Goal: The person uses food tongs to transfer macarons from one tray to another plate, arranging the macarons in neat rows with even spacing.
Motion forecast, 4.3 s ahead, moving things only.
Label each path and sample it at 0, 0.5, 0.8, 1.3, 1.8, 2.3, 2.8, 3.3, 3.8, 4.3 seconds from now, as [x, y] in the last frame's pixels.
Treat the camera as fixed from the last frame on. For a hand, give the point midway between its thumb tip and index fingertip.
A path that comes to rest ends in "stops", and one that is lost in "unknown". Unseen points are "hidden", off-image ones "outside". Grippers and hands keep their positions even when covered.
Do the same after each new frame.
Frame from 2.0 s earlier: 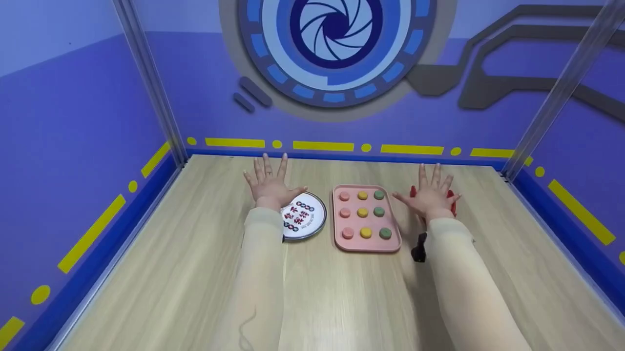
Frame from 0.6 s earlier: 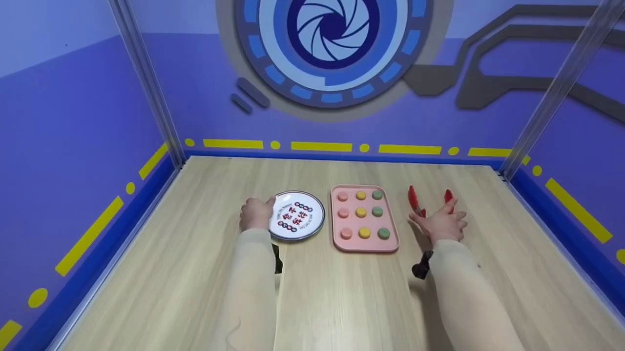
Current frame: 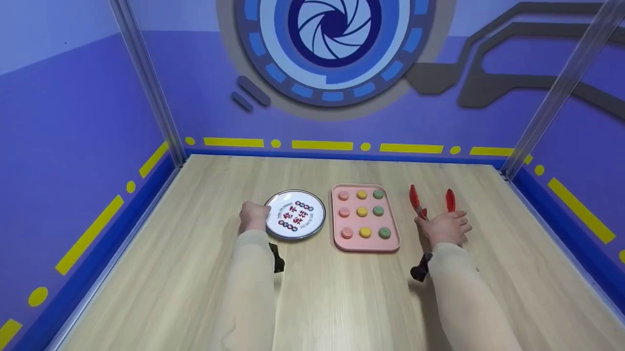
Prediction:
red-tipped food tongs: [436, 210] [436, 210] [436, 210] [438, 209] [429, 207] [402, 212] [387, 209] [378, 203] [372, 202] [371, 202]
right hand: [442, 218] [438, 222] [438, 223] [440, 222] [433, 218] [409, 225] [396, 220] [389, 213] [382, 212] [380, 215]

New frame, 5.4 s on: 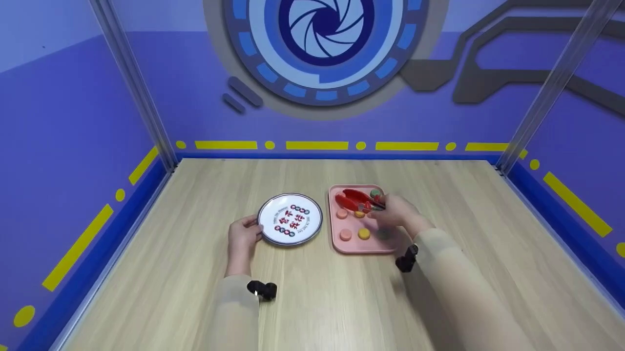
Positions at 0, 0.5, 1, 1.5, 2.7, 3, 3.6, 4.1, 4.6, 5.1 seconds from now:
red-tipped food tongs: [367, 203] [361, 200] [337, 200] [316, 207] [300, 215] [301, 214] [316, 205] [342, 197] [371, 196] [385, 199]
pink macaron: [341, 195] [334, 191] [310, 194] [288, 201] [274, 209] stops
right hand: [377, 212] [370, 210] [346, 215] [326, 218] [310, 224] [310, 223] [325, 218] [348, 211] [379, 207] [393, 210]

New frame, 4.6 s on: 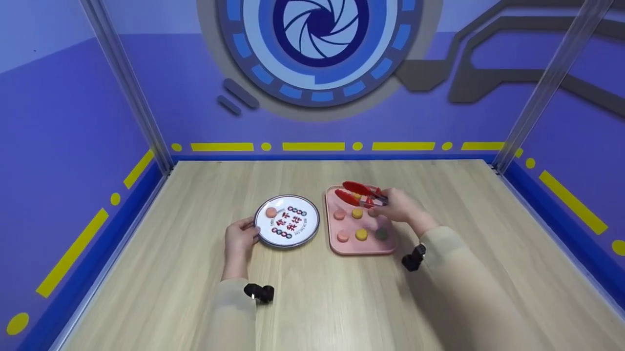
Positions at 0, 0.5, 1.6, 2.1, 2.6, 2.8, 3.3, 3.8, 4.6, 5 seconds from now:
red-tipped food tongs: [368, 197] [382, 199] [382, 200] [376, 197] [359, 195] [350, 196] [329, 200] [317, 207] [313, 212] [313, 212]
yellow macaron: [355, 196] [355, 196] [355, 193] [347, 190] [330, 189] [321, 190] [301, 196] [290, 203] [287, 207] [286, 209]
right hand: [377, 208] [390, 210] [389, 211] [383, 209] [366, 206] [358, 206] [339, 216] [328, 220] [323, 225] [323, 226]

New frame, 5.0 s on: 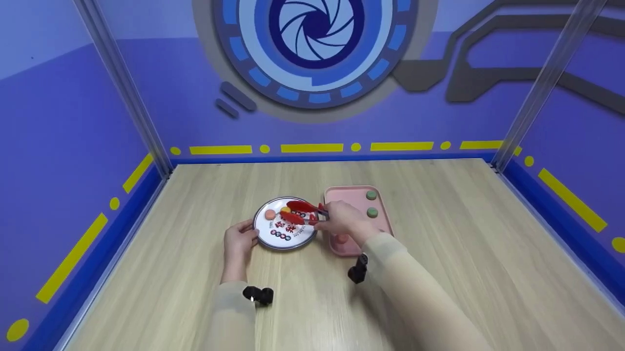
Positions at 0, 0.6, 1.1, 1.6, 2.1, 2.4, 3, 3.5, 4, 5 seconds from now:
red-tipped food tongs: [311, 214] [314, 211] [330, 205] [351, 200] [376, 199] [389, 198] [394, 199] [394, 199] [392, 200] [376, 196]
green macaron: [371, 195] [371, 195] [371, 195] [371, 195] [371, 195] [371, 195] [371, 195] [371, 195] [370, 194] [351, 191]
right hand: [322, 227] [326, 226] [338, 220] [359, 212] [384, 210] [397, 212] [402, 211] [402, 212] [401, 211] [384, 210]

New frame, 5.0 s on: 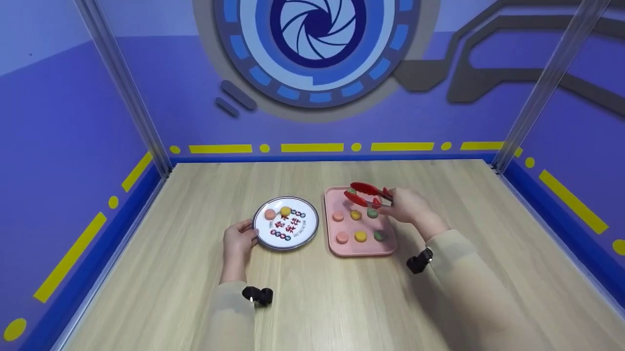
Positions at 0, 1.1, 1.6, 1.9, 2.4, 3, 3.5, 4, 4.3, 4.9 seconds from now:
red-tipped food tongs: [377, 197] [332, 207] [327, 210] [326, 210] [326, 209] [340, 211] [361, 220] stops
green macaron: [352, 191] [307, 203] [302, 208] stops
right hand: [384, 211] [342, 220] [338, 226] [337, 226] [337, 226] [351, 227] [373, 228] [375, 231] stops

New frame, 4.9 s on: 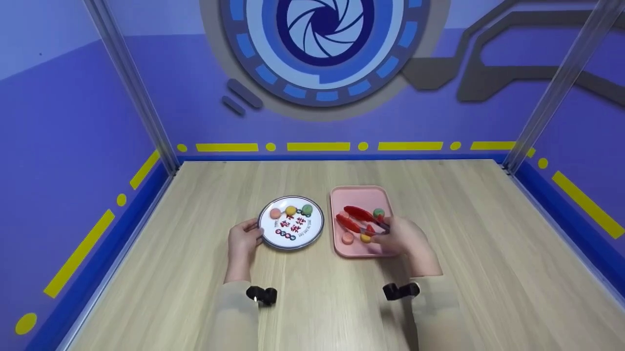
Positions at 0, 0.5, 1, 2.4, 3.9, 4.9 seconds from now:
red-tipped food tongs: [369, 223] [369, 222] [355, 220] [300, 232] [317, 226] [372, 218]
pink macaron: [344, 214] [343, 211] [328, 208] [274, 224] stops
right hand: [378, 235] [380, 232] [366, 233] [312, 242] [328, 243] [383, 230]

